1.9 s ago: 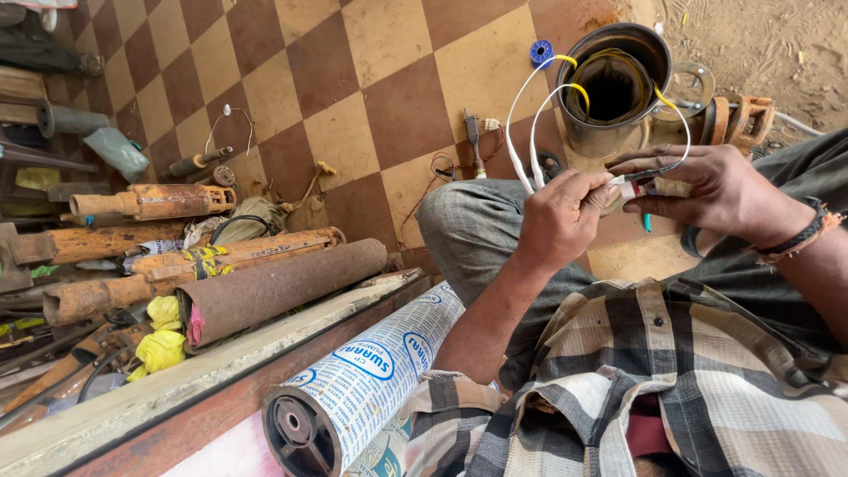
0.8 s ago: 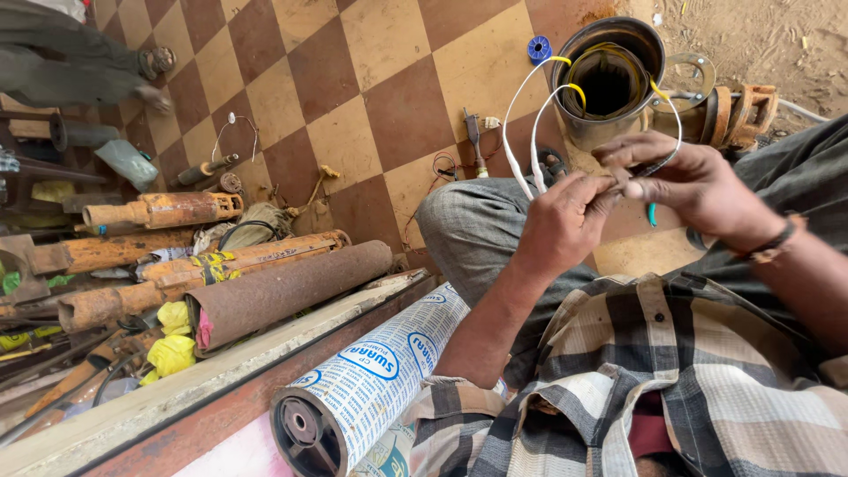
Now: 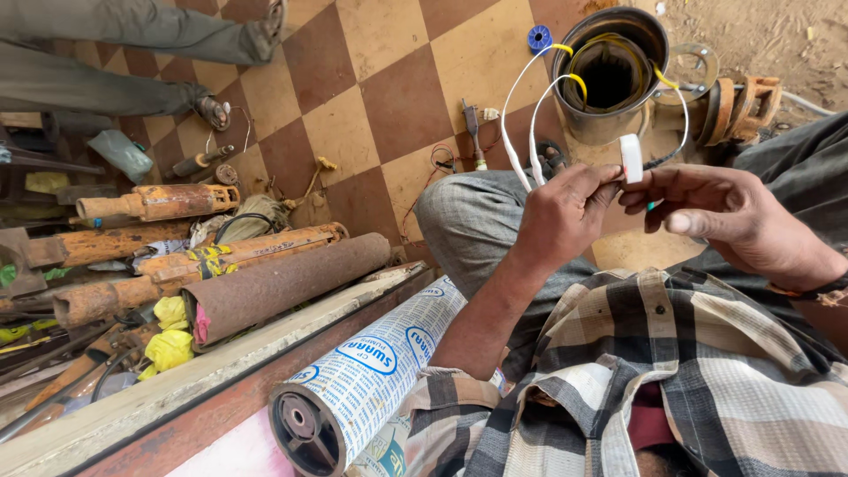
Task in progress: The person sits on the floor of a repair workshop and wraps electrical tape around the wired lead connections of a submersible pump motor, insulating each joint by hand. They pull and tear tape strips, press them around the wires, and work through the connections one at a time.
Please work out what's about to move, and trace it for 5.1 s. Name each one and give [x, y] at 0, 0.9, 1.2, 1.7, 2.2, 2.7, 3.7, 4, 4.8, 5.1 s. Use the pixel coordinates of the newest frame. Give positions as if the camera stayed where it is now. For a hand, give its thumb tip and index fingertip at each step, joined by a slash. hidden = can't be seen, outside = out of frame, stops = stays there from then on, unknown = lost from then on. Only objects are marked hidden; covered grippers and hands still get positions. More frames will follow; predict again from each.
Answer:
white electrical tape roll: [632, 159] [638, 179] [656, 196] [619, 156] [639, 190] [638, 151] [648, 196] [631, 162] [647, 179] [656, 188]
white and yellow motor lead wire: [665, 159] [658, 154] [664, 157] [662, 150] [653, 155] [676, 141] [655, 164] [661, 159] [652, 160] [657, 154]
right hand: [663, 221]/[638, 190] [662, 213]/[637, 177] [668, 209]/[647, 189] [629, 168]/[624, 136] [653, 215]/[643, 173] [654, 178]/[643, 169] [649, 226]/[646, 188] [662, 212]/[637, 197] [658, 205]/[640, 166] [667, 192]/[643, 180]

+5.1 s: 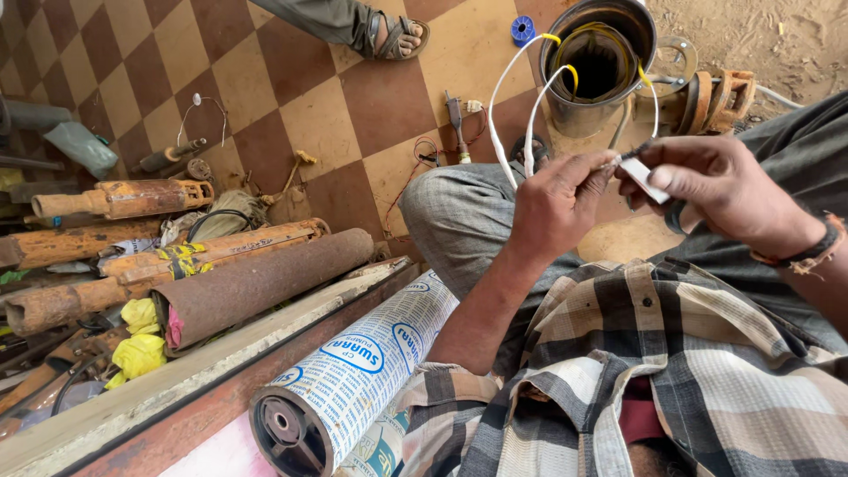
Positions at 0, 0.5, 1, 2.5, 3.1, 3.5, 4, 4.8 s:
white electrical tape roll: [643, 179] [613, 138] [631, 168] [648, 160] [613, 134] [626, 145] [613, 132] [625, 153]
white and yellow motor lead wire: [645, 144] [644, 130] [649, 139] [649, 130] [638, 112] [638, 117] [628, 108] [634, 120]
left hand: [609, 168]/[608, 151] [618, 167]/[610, 157] [612, 167]/[612, 150] [617, 169]/[617, 149] [620, 145]/[609, 141] [608, 151]/[625, 129] [610, 143]/[604, 139] [596, 155]/[614, 134]
right hand: [654, 183]/[630, 171] [614, 143]/[601, 118] [644, 186]/[634, 167] [660, 169]/[635, 170] [615, 133]/[597, 120] [625, 158]/[623, 137] [639, 150]/[618, 145] [638, 174]/[624, 142]

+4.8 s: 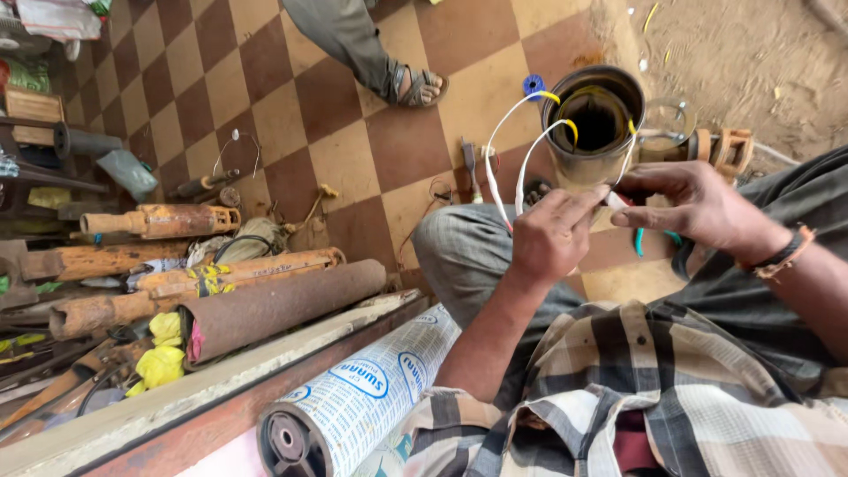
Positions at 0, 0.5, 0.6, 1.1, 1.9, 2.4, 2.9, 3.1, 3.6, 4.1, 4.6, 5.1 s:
white electrical tape roll: [616, 203] [609, 182] [605, 179] [610, 198] [615, 203] [617, 197] [592, 179] [611, 197] [611, 202] [590, 165] [592, 157] [600, 170]
white and yellow motor lead wire: [620, 175] [621, 169] [629, 176] [612, 176] [623, 170] [615, 174] [623, 169] [631, 164] [604, 172] [607, 148] [586, 180] [570, 175]
left hand: [587, 204]/[602, 187] [604, 203]/[596, 192] [612, 208]/[603, 197] [588, 201]/[599, 180] [607, 203]/[600, 197] [584, 205]/[604, 178] [605, 201]/[596, 198] [604, 200]/[596, 194] [590, 191]/[587, 187] [583, 190]/[582, 179] [592, 189]/[586, 182] [582, 179]/[587, 164]
right hand: [628, 222]/[616, 193] [635, 204]/[616, 196] [618, 195]/[609, 183] [624, 213]/[604, 187] [602, 180]/[591, 168] [628, 209]/[611, 190] [609, 181]/[602, 181] [606, 174]/[590, 166] [616, 194]/[605, 177] [617, 168]/[599, 181] [596, 180]/[609, 169] [613, 192]/[600, 162]

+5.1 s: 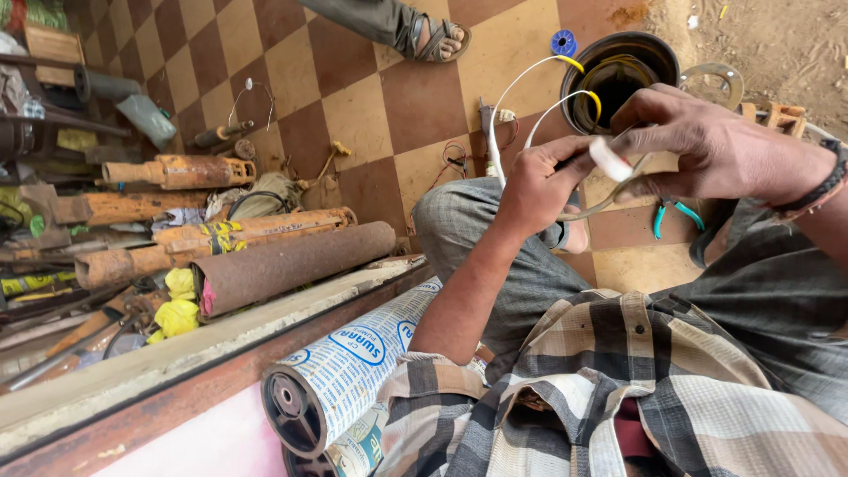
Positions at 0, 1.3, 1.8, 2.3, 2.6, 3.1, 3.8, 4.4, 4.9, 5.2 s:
white electrical tape roll: [610, 159] [616, 125] [633, 128] [626, 94] [621, 73] [615, 92] [625, 64] [633, 76] [603, 72] [639, 101]
white and yellow motor lead wire: [583, 155] [585, 129] [623, 109] hidden hidden hidden hidden hidden hidden hidden
left hand: [595, 161]/[603, 144] [607, 128]/[609, 109] [608, 126]/[609, 108] [614, 113]/[615, 103] [608, 97]/[605, 93] [602, 89]/[604, 76] [619, 95]/[615, 90] [626, 102]/[589, 77] [611, 100]/[570, 70] [621, 118]/[612, 92]
right hand: [621, 184]/[611, 150] [629, 153]/[612, 129] [625, 89]/[644, 104] [627, 76]/[637, 85] [630, 106]/[615, 86] [630, 103]/[616, 80] [636, 95]/[623, 73] [643, 93]/[638, 73] [638, 108]/[622, 90] [644, 107]/[625, 84]

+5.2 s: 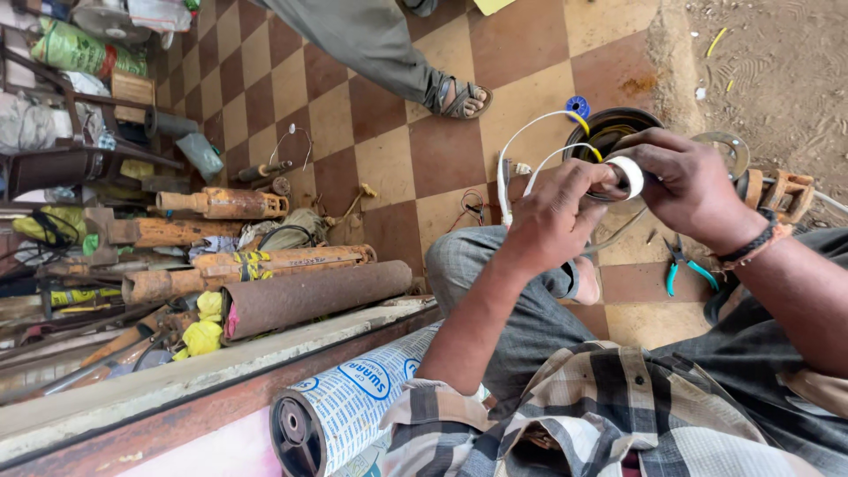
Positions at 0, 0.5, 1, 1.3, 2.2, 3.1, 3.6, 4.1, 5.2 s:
white electrical tape roll: [624, 178] [587, 191] [589, 182] [609, 186] [582, 177] [583, 168] [606, 179] [580, 189] [577, 193]
white and yellow motor lead wire: hidden [589, 176] [593, 173] [591, 173] [581, 173] [572, 187] [573, 182] [573, 177] [573, 196]
left hand: [609, 190]/[600, 168] [590, 172]/[574, 160] [588, 159]/[571, 177] [617, 203]/[592, 173] [582, 147]/[568, 152] [598, 184]/[585, 185] [605, 213]/[579, 179] [585, 159]/[565, 161] [582, 173]/[567, 180]
right hand: [633, 181]/[614, 161] [624, 189]/[601, 172] [625, 189]/[604, 176] [626, 185]/[610, 169] [617, 181]/[593, 164] [614, 181]/[600, 163] [624, 177]/[602, 158] [616, 184]/[591, 167] [610, 196]/[588, 186]

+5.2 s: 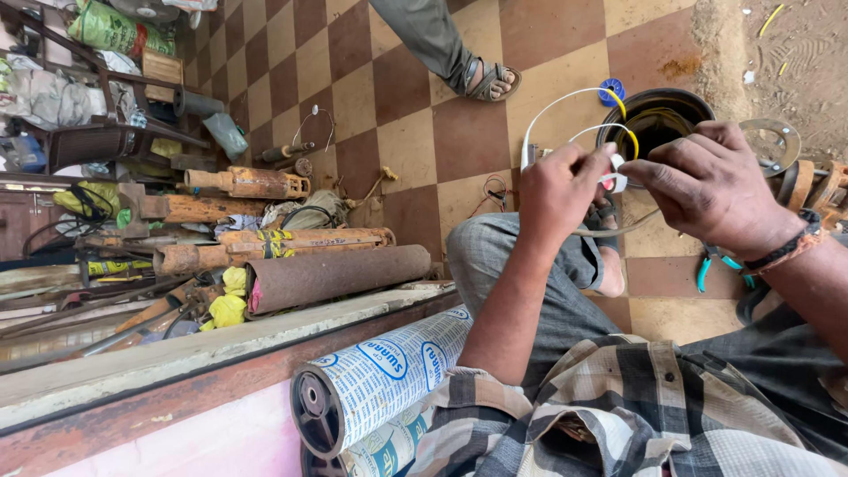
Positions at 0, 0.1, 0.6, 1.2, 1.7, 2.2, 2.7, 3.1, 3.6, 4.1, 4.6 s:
white electrical tape roll: [613, 175] [622, 183] [613, 176] [619, 173] [615, 184] [608, 169] [598, 165] [631, 204] [616, 177] [610, 174] [598, 172]
white and yellow motor lead wire: [608, 178] [599, 175] [603, 179] [608, 178] [617, 177] [618, 186] [617, 189] [606, 191] [593, 193] [605, 199] [615, 197]
left hand: [620, 153]/[603, 161] [627, 180]/[602, 162] [614, 158]/[600, 163] [622, 166]/[597, 160] [613, 158]/[605, 169] [621, 169]/[610, 178] [624, 183]/[609, 182] [636, 224]/[607, 188] [624, 202]/[597, 166] [605, 165]/[596, 171] [617, 188]/[607, 199]
right hand: [649, 179]/[626, 167] [656, 175]/[629, 161] [651, 183]/[626, 168] [661, 185]/[627, 172] [653, 187]/[620, 175] [647, 191]/[620, 178] [658, 199]/[621, 181] [660, 188]/[624, 173] [665, 188]/[623, 172] [657, 194]/[615, 180] [652, 197]/[622, 184]

